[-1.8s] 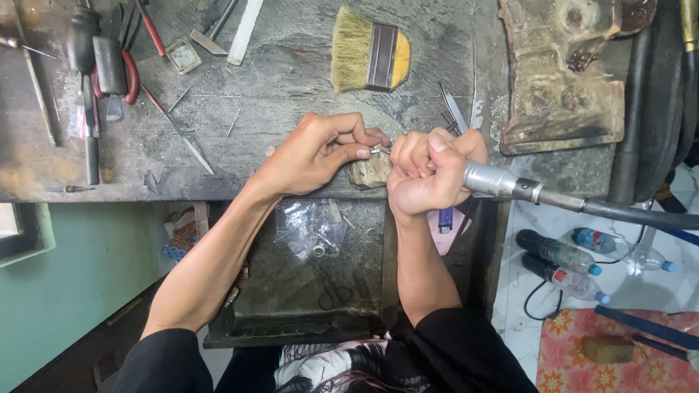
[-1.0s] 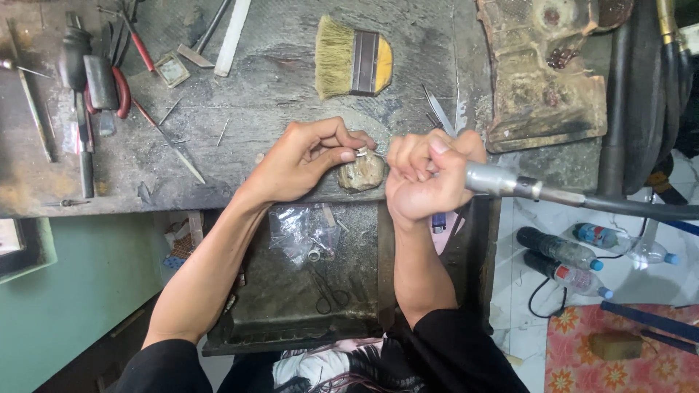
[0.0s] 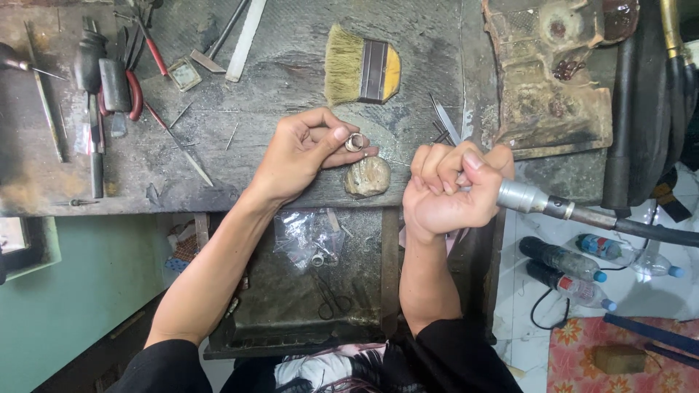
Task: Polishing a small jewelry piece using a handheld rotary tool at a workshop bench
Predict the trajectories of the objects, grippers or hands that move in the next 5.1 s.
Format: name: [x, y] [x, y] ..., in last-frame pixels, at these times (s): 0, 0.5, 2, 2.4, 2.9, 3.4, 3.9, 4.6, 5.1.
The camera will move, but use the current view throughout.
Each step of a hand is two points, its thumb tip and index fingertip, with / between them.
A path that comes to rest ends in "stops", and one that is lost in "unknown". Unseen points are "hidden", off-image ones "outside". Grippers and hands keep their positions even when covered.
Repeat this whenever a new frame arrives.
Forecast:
small silver ring: [355, 142] [353, 143] [352, 146] [356, 149] [358, 150] [340, 175] [324, 264] [323, 264] [326, 258]
silver rotary tool handpiece: [502, 192] [501, 191] [503, 188] [504, 189] [514, 167] [562, 99] [467, 134] stops
wide brush with yellow stub handle: [363, 68] [363, 68] [363, 68] [363, 68] [363, 68] [363, 68] [356, 79] [343, 67] [361, 115]
left hand: [347, 129]/[357, 132] [346, 126]/[351, 141] [356, 154]/[369, 138] [359, 156]/[365, 140] [359, 159]/[365, 143] [338, 187]/[343, 161] [328, 272]/[338, 265] [333, 273]/[337, 257] [333, 268]/[335, 258]
right hand: [471, 157]/[477, 179] [469, 155]/[477, 177] [475, 150]/[479, 172] [477, 151]/[481, 171] [519, 130]/[498, 155] [622, 86]/[607, 71] [353, 67]/[383, 17] [355, 78]/[351, 58] [394, 123]/[347, 123]

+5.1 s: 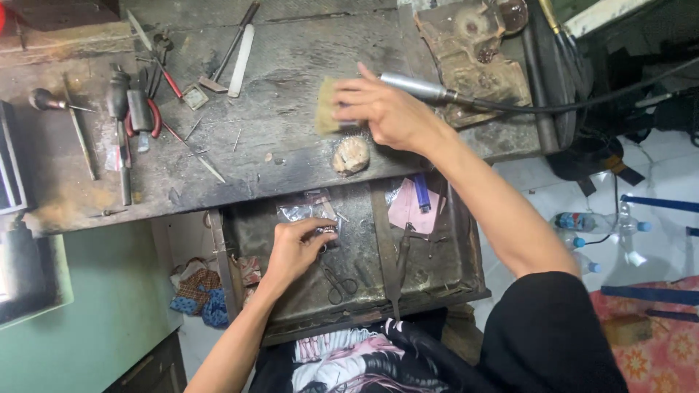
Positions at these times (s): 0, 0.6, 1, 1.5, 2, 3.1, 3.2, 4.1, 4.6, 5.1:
small silver ring: [329, 230] [327, 227] [328, 222] [337, 209] [324, 207] [326, 210] [330, 213] [332, 168] [369, 168] [368, 163]
wide brush with yellow stub handle: [341, 106] [396, 147] [390, 172] [389, 195] [358, 91] [354, 206] [371, 200] [336, 58] stops
left hand: [336, 238]/[337, 229] [334, 233]/[335, 221] [332, 228]/[333, 217] [342, 216]/[339, 201] [329, 211]/[329, 198] [330, 216]/[327, 199] [332, 217]/[328, 201] [333, 170]/[335, 167] [374, 186]/[368, 162] [369, 169]/[368, 151]
right hand: [367, 110]/[331, 113] [424, 143]/[397, 155] [416, 174]/[386, 179] [411, 207]/[392, 202] [371, 105]/[356, 74] [375, 213]/[370, 203] [387, 210]/[393, 199] [349, 74]/[357, 32] [367, 170]/[374, 157] [373, 168]/[375, 161]

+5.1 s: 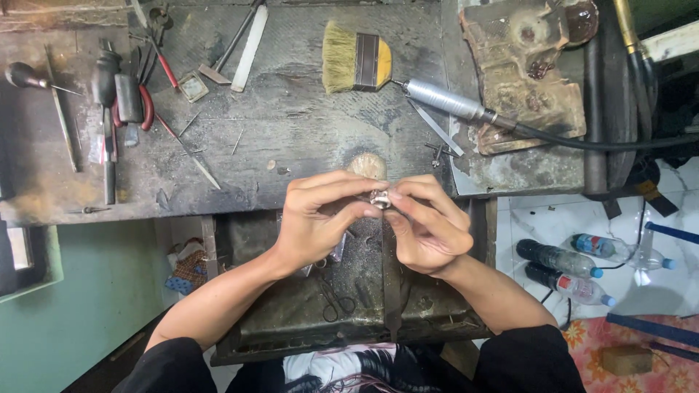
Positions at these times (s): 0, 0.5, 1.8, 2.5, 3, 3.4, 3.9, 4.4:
left hand: [381, 208]/[383, 187] [380, 203]/[387, 183] [380, 198]/[391, 176] [378, 201]/[386, 181] [378, 197]/[380, 174] stops

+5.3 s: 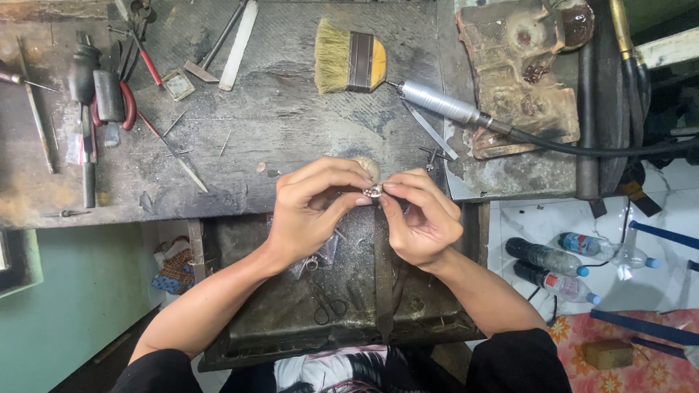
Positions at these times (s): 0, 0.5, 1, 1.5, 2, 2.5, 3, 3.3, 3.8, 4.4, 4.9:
small silver ring: [372, 192] [368, 190] [368, 190] [374, 191] [374, 189] [373, 184] [365, 179] [360, 175] [348, 161] [335, 148] [336, 140]
silver rotary tool handpiece: [439, 103] [439, 103] [439, 103] [439, 103] [439, 103] [439, 103] [439, 103] [439, 103] [436, 112] [531, 112] [458, 156]
left hand: [370, 193]/[369, 185] [368, 195]/[360, 161] [364, 192]/[359, 156] [369, 196]/[370, 153] [370, 196]/[369, 151] [366, 189]/[372, 168] [368, 192]/[367, 156] [364, 188]/[360, 150] [342, 164]/[346, 142] [334, 154]/[329, 135] [342, 153]/[336, 119]
right hand: [378, 187]/[386, 189] [375, 187]/[379, 185] [372, 193]/[379, 190] [376, 191]/[382, 194] [374, 190]/[381, 193] [374, 185]/[380, 185] [420, 163]/[407, 187] [444, 127]/[472, 98] [445, 106]/[448, 106] [600, 93]/[597, 107] [520, 123]/[486, 137]

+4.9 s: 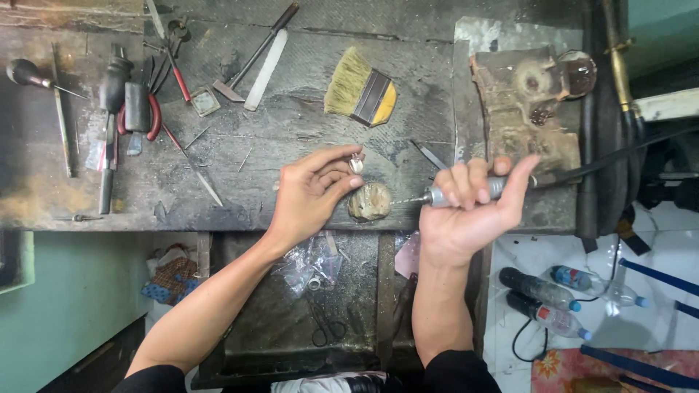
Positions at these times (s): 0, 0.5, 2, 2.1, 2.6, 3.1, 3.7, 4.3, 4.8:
small silver ring: [356, 166] [359, 167] [372, 182] [372, 180] [375, 182] [373, 175] [383, 182] stops
silver rotary tool handpiece: [475, 191] [466, 177] [469, 195] [469, 199] [472, 203] [471, 205] [479, 183] [478, 187] [491, 204]
left hand: [361, 179]/[357, 146] [362, 179]/[362, 149] [369, 185]/[382, 173] [369, 185]/[382, 169] [370, 185]/[382, 173] [373, 183]/[381, 164] [379, 187]/[376, 184] [374, 185]/[365, 185] [375, 184]/[362, 187]
right hand: [535, 164]/[502, 174] [488, 159]/[502, 157] [503, 176]/[467, 187] [504, 181]/[466, 192] [503, 182]/[462, 195] [500, 184]/[461, 195] [517, 181]/[546, 165] [514, 175]/[463, 184] [533, 207]/[474, 212]

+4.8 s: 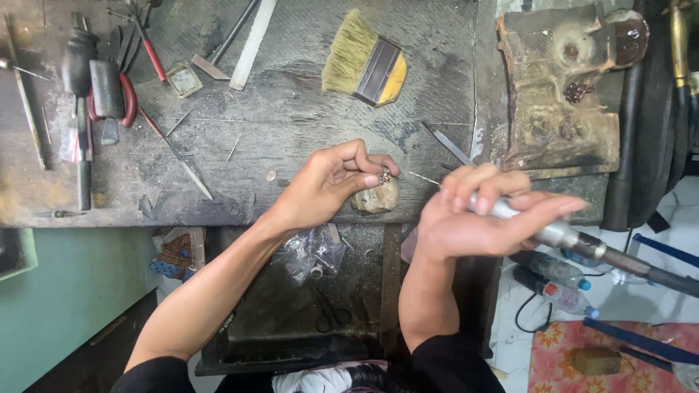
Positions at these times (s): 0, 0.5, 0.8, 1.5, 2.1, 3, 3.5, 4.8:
small silver ring: [384, 177] [385, 175] [386, 175] [383, 175] [383, 174] [383, 179] [370, 166] [388, 179]
silver rotary tool handpiece: [518, 218] [486, 182] [492, 191] [482, 197] [483, 205] [533, 167] [481, 212] [464, 232]
left hand: [379, 178]/[365, 182] [379, 179]/[365, 181] [379, 179]/[375, 178] [377, 177]/[373, 180] [376, 176]/[374, 178] [380, 186]/[377, 180] [373, 174]/[382, 155] [384, 183]/[378, 182]
right hand: [566, 220]/[494, 219] [536, 182]/[574, 148] [521, 178]/[481, 179] [511, 178]/[464, 184] [511, 180]/[457, 201] [509, 159]/[533, 146] [461, 201]/[477, 192] [436, 221]/[471, 224]

